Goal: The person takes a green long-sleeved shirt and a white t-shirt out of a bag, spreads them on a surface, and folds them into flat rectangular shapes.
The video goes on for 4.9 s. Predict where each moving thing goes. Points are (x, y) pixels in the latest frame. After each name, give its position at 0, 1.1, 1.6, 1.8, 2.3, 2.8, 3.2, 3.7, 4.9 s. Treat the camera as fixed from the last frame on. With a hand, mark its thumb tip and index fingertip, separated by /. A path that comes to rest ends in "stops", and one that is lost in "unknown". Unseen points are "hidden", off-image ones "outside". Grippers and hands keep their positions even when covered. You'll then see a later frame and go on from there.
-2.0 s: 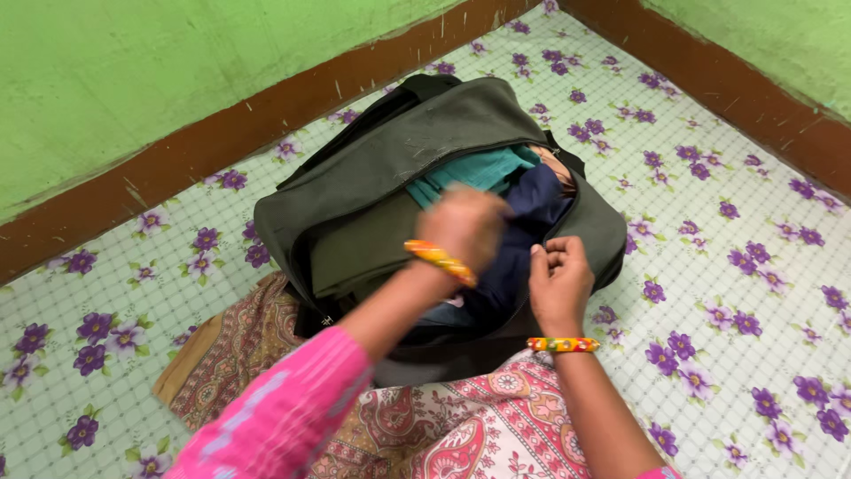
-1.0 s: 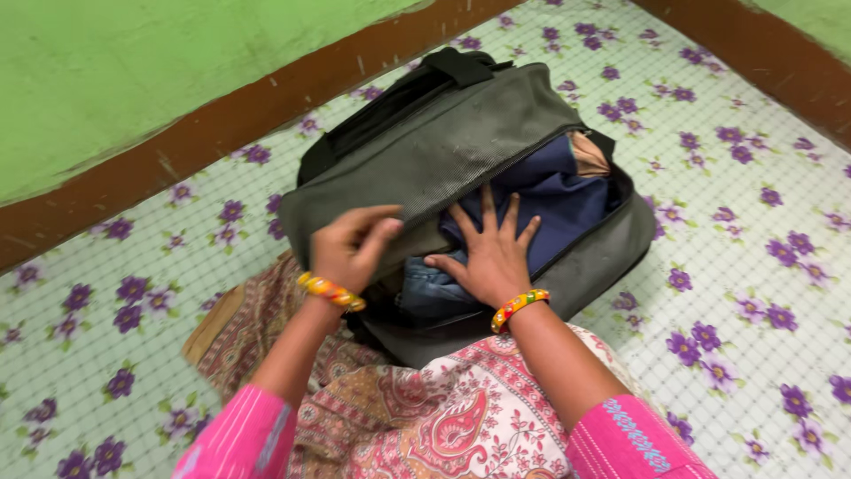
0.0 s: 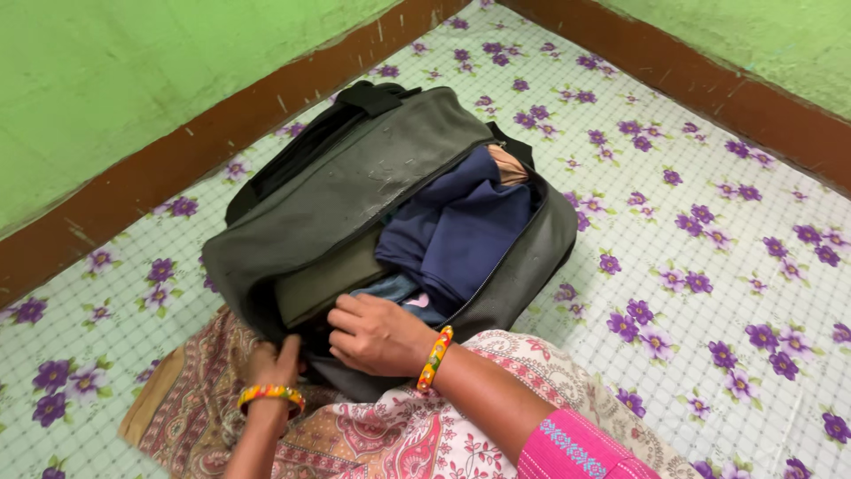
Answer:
dark grey duffel bag: (392, 233) (690, 265) stops
left hand: (299, 332)/(297, 356) (567, 360)/(570, 333) (754, 415)/(738, 399) (723, 398)/(708, 383) (810, 332)/(814, 352) (821, 368)/(770, 361) (836, 319)/(845, 322) (843, 373)/(843, 387) (848, 435)/outside
right hand: (332, 351)/(345, 342) (759, 367)/(762, 352) outside outside outside outside outside (847, 466)/outside outside

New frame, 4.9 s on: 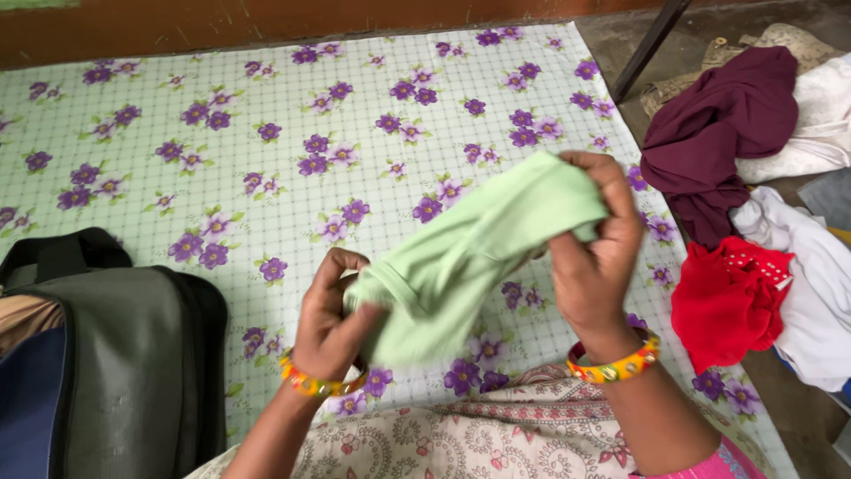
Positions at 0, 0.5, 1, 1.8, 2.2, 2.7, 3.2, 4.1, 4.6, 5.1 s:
light green long-sleeved shirt: (468, 253) (542, 280) (424, 259) (462, 252) (461, 232) (467, 244) (426, 200) (422, 205) (426, 201) (427, 226)
left hand: (392, 318)/(377, 279) (291, 350)/(331, 332) (260, 242)/(221, 206) (347, 362)/(329, 347) (343, 258)/(334, 237) (439, 246)/(439, 211) (321, 139)/(313, 115) (336, 297)/(324, 228) (337, 319)/(329, 291) (354, 278)/(339, 264)
right hand: (551, 213)/(564, 197) (764, 192)/(790, 147) (534, 190)/(548, 138) (578, 229)/(577, 220) (496, 317)/(494, 291) (503, 241)/(535, 203) (487, 184)/(512, 144) (549, 391)/(549, 386) (535, 286)/(530, 270) (516, 277)/(522, 249)

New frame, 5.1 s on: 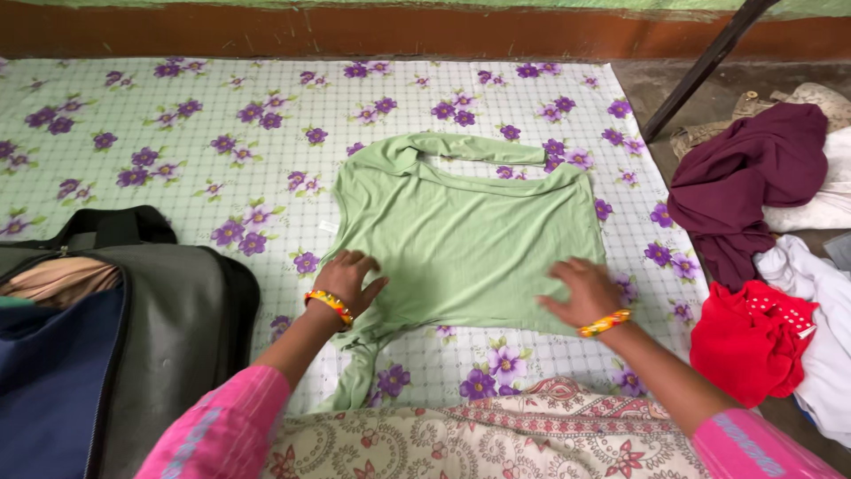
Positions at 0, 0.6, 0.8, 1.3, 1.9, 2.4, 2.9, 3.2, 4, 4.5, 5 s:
light green long-sleeved shirt: (463, 246) (464, 245) (462, 245) (467, 243) (477, 238) (470, 253) (461, 255) (468, 257) (466, 262) (466, 266) (468, 269)
left hand: (390, 286)/(377, 272) (398, 280)/(370, 233) (397, 279)/(370, 232) (396, 278)/(369, 231) (377, 276)/(342, 245) (367, 344)/(363, 355) (321, 359)/(340, 336) (342, 375)/(376, 360) (337, 378)/(328, 370) (353, 373)/(335, 370) (336, 382)/(332, 368)
right hand: (542, 305)/(550, 279) (567, 253)/(596, 230) (558, 212)/(554, 189) (463, 286)/(478, 222) (534, 340)/(534, 312) (401, 424)/(406, 366) outside (422, 430)/(414, 415) (593, 344)/(585, 313) (468, 300)/(482, 300) (409, 314)/(415, 315)

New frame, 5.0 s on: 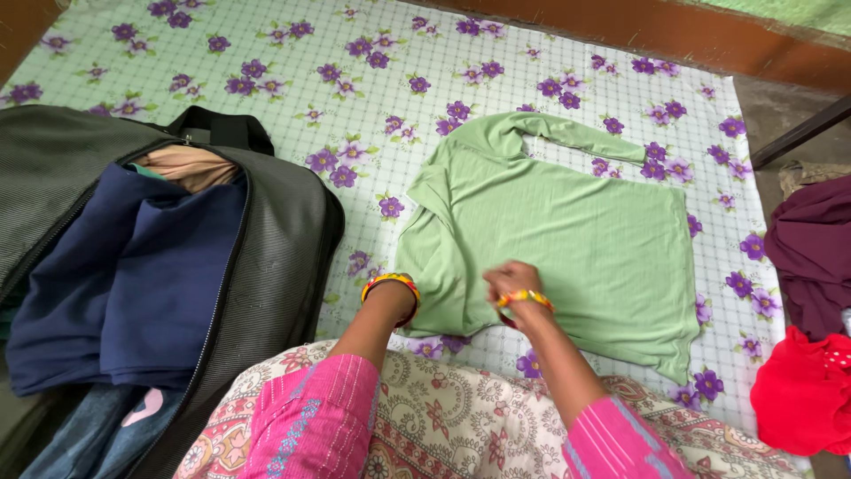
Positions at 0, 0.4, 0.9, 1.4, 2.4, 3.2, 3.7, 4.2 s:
light green long-sleeved shirt: (545, 250) (544, 251) (549, 248) (548, 244) (547, 245) (540, 253) (548, 253) (552, 269)
left hand: (401, 324)/(398, 310) (408, 332)/(400, 317) (416, 342)/(405, 322) (414, 338)/(402, 325) (414, 330)/(402, 322) (445, 334)/(455, 303) (452, 317)/(455, 306) (450, 364)/(475, 341)
right hand: (480, 279)/(484, 282) (438, 263)/(453, 252) (460, 242)/(470, 218) (495, 214)/(497, 210) (462, 191)/(472, 188) (664, 371)/(669, 356) (675, 378)/(681, 361) (721, 386)/(714, 388)

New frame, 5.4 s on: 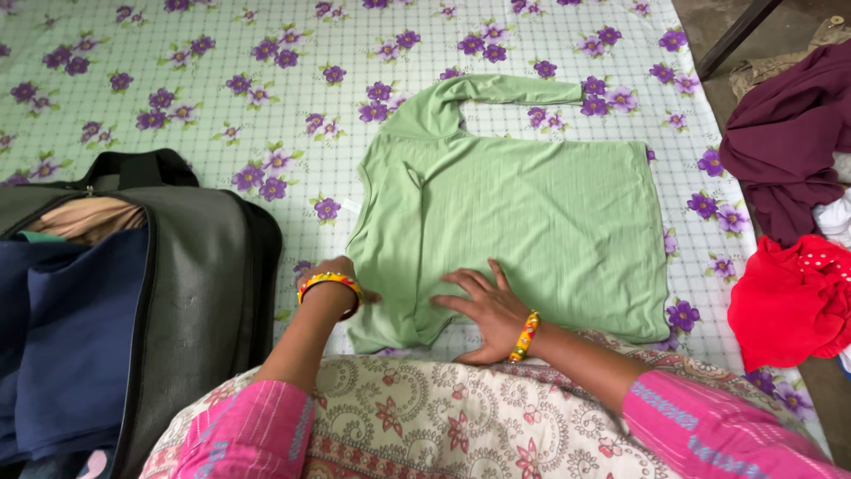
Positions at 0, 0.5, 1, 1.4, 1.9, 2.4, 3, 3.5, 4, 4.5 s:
left hand: (377, 298)/(347, 283) (402, 172)/(404, 159) (381, 149)/(363, 138) (366, 136)/(362, 127) (390, 155)/(390, 151) (402, 314)/(376, 288) (354, 308)/(345, 273) (420, 340)/(428, 243) (425, 310)/(419, 234) (449, 251)/(439, 177)
right hand: (464, 363)/(437, 304) (456, 310)/(451, 286) (460, 309)/(453, 280) (464, 308)/(453, 274) (458, 289)/(455, 256) (608, 293)/(626, 279) (676, 322)/(691, 310) (480, 266)/(496, 194) (566, 184)/(595, 134) (603, 201)/(630, 160)

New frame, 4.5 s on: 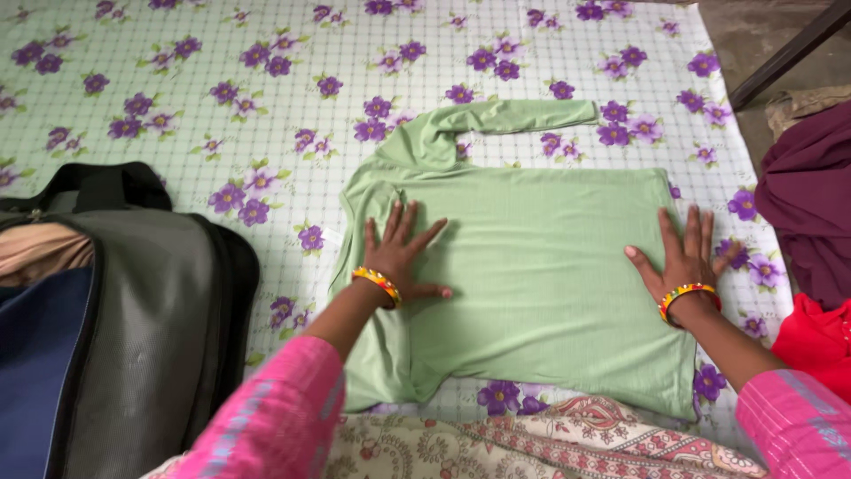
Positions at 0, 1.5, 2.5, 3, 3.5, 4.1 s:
light green long-sleeved shirt: (512, 273) (467, 277) (501, 267) (505, 268) (508, 269) (487, 269)
left hand: (450, 298)/(443, 215) (391, 343)/(387, 310) (393, 301)/(390, 295) (412, 377)/(408, 368) (372, 302)/(356, 274) (394, 321)/(393, 261)
right hand: (624, 247)/(657, 204) (523, 230)/(527, 225) (611, 323)/(620, 296) (692, 321)/(707, 321) (651, 323)/(680, 294) (655, 307)/(665, 293)

